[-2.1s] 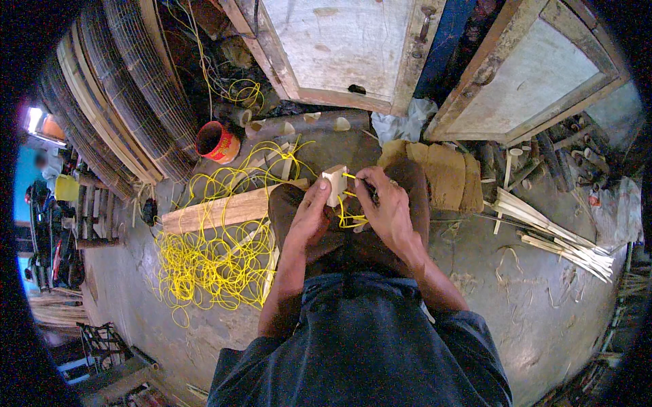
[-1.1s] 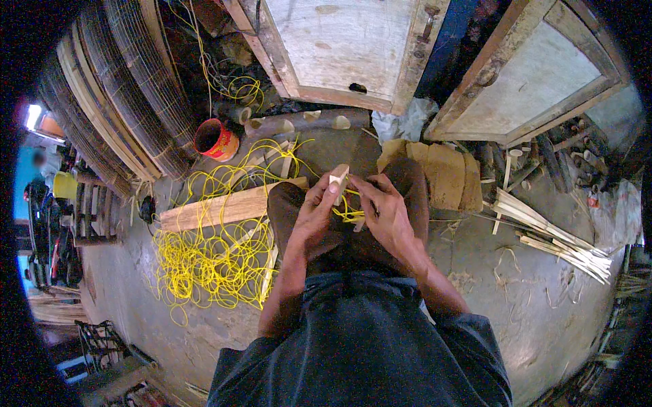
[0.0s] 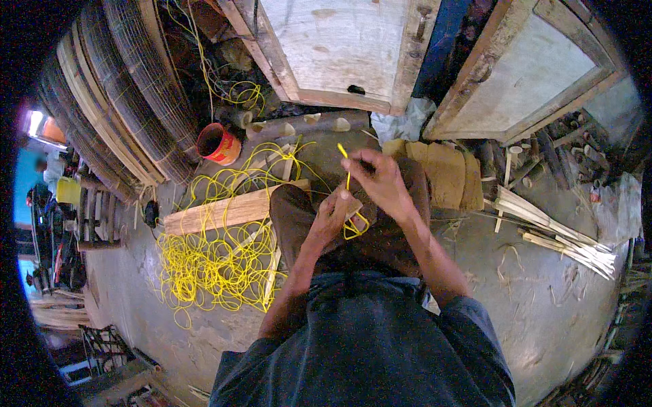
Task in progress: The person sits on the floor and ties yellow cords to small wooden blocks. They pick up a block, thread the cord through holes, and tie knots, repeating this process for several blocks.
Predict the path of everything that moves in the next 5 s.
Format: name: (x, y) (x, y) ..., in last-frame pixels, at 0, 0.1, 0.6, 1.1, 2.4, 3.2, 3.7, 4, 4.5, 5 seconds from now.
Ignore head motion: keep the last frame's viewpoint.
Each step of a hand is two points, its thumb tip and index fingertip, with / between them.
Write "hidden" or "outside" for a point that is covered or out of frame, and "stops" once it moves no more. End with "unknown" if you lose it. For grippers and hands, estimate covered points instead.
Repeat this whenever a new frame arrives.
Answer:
small wooden block with holes: (349, 207) (355, 212) (338, 197) (335, 193) (340, 203) (339, 203) (340, 203) (343, 205) (342, 205) (326, 209)
short yellow cord: (348, 183) (352, 181) (346, 196) (350, 201) (341, 179) (335, 210) (338, 209) (344, 212) (343, 215) (361, 188)
left hand: (344, 192)/(347, 180) (359, 204)/(372, 198) (324, 176)/(331, 161) (323, 170)/(328, 156) (343, 191)/(344, 198) (338, 186)/(342, 201) (338, 197)/(337, 186) (339, 195)/(337, 186) (343, 198)/(341, 197) (326, 199)/(329, 201)
right hand: (348, 166)/(349, 163) (352, 142)/(355, 141) (354, 201)/(359, 194) (379, 200)/(372, 208) (363, 187)/(370, 185) (353, 186)/(356, 184) (348, 201)/(349, 193) (352, 196)/(355, 180) (354, 200)/(355, 193) (392, 172)/(395, 183)

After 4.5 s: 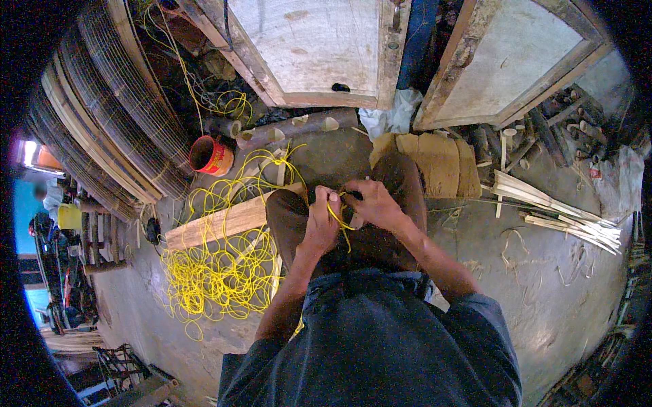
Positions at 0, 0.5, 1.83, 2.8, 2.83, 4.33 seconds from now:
small wooden block with holes: (335, 206) (320, 211) (347, 221) (341, 237) (341, 238) (346, 222)
short yellow cord: (337, 216) (352, 187) (349, 209) (335, 221) (334, 221) (342, 203)
left hand: (336, 198)/(334, 198) (319, 201)/(323, 203) (335, 210)/(332, 212) (343, 213)/(344, 220) (342, 214)/(345, 219) (340, 209)/(338, 212)
right hand: (347, 199)/(348, 192) (381, 168)/(385, 180) (384, 178)/(383, 196) (345, 232)/(343, 228) (345, 228)/(343, 225) (353, 214)/(355, 207)

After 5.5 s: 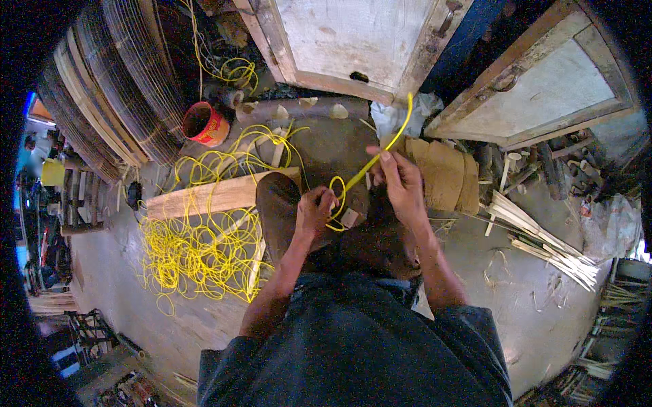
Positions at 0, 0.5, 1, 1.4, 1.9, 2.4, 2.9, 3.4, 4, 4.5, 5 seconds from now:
small wooden block with holes: (334, 208) (343, 211) (350, 214) (349, 225) (360, 220) (363, 214) (368, 217) (382, 201) (381, 195) (339, 195) (331, 201)
short yellow cord: (354, 180) (337, 188) (345, 187) (351, 241) (362, 211) (365, 204) (358, 209) (372, 207) (358, 193) (334, 168) (345, 194)
left hand: (329, 194)/(332, 203) (337, 196)/(334, 189) (346, 214)/(345, 206) (344, 215)/(342, 204) (349, 216)/(356, 203) (353, 217)/(358, 217) (290, 191)/(297, 207) (304, 207)/(302, 227) (308, 221)/(302, 212) (346, 176)/(349, 185) (338, 184)/(338, 188)
right hand: (376, 165)/(370, 167) (349, 199)/(349, 194) (355, 202)/(354, 190) (357, 218)/(357, 205) (366, 206)/(370, 201) (375, 199)/(377, 198) (392, 206)/(390, 202) (425, 152)/(422, 165) (373, 162)/(384, 179) (402, 152)/(401, 148) (377, 183)/(362, 185)

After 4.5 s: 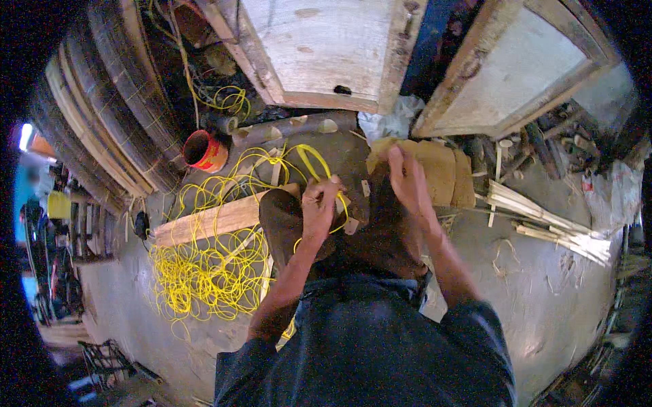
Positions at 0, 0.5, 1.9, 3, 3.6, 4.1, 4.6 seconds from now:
small wooden block with holes: (334, 199) (328, 208) (354, 230) (335, 225) (328, 238) (327, 234) (345, 227)
short yellow cord: (326, 175) (341, 199) (363, 197) (333, 198) (347, 200) (345, 220) (353, 223)
left hand: (338, 181)/(342, 190) (332, 190)/(334, 195) (350, 209)/(355, 211) (335, 206)/(340, 206) (337, 220)/(337, 211) (336, 216)/(337, 215) (344, 221)/(343, 217)
right hand: (388, 152)/(388, 149) (369, 185)/(356, 189) (386, 157)/(387, 179) (350, 206)/(348, 208) (344, 214)/(340, 213) (363, 221)/(366, 215) (369, 220)/(364, 207)

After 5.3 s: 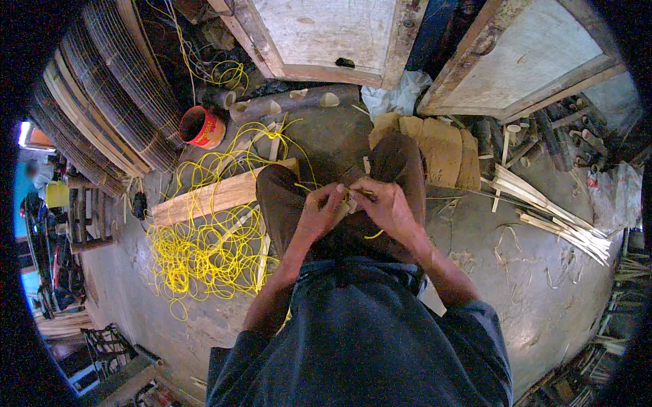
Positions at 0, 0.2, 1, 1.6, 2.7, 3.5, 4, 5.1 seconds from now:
small wooden block with holes: (345, 207) (348, 206) (352, 211) (331, 204) (318, 194) (171, 185) hidden (281, 160)
short yellow cord: (357, 192) (360, 187) (357, 184) (327, 158) (323, 214) (289, 159) (375, 230) (357, 188)
left hand: (339, 190)/(341, 194) (345, 197)/(345, 197) (346, 188)/(357, 195) (315, 174)/(327, 186) (313, 192)/(315, 174) (175, 179)/(158, 161) (247, 269)/(229, 259) (262, 153)/(290, 147)
right hand: (353, 197)/(354, 191) (370, 187)/(373, 185) (373, 160)/(370, 173) (374, 128)/(370, 133) (336, 174)/(337, 163) (372, 111)/(372, 108) (356, 203)/(361, 186) (354, 130)/(353, 112)

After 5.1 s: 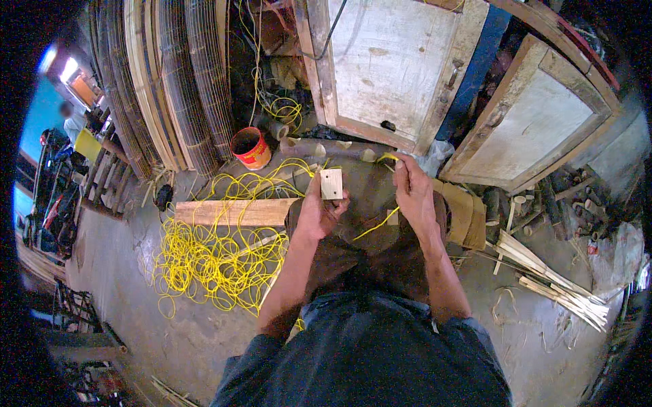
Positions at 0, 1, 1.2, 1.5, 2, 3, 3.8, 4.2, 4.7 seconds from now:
small wooden block with holes: (331, 184) (354, 112) (364, 125) (371, 128) (372, 135) (364, 142) (341, 170) (349, 169) (357, 179)
short yellow cord: (390, 214) (405, 147) (405, 151) (405, 155) (392, 157) (381, 171) (347, 207) (356, 209) (368, 210)
left hand: (318, 174)/(341, 176) (335, 97)/(364, 102) (344, 109)/(374, 115) (354, 113)/(379, 118) (358, 125)/(378, 126) (355, 136)/(368, 134) (326, 157)/(345, 156) (352, 167)/(357, 164) (350, 174)/(366, 171)
right hand: (397, 168)/(397, 156) (390, 143)/(395, 136) (396, 150)/(401, 145) (400, 155)/(406, 148) (385, 157)/(391, 150) (381, 164)/(384, 155) (367, 181)/(365, 179) (376, 176)/(374, 177) (392, 177)/(393, 167)

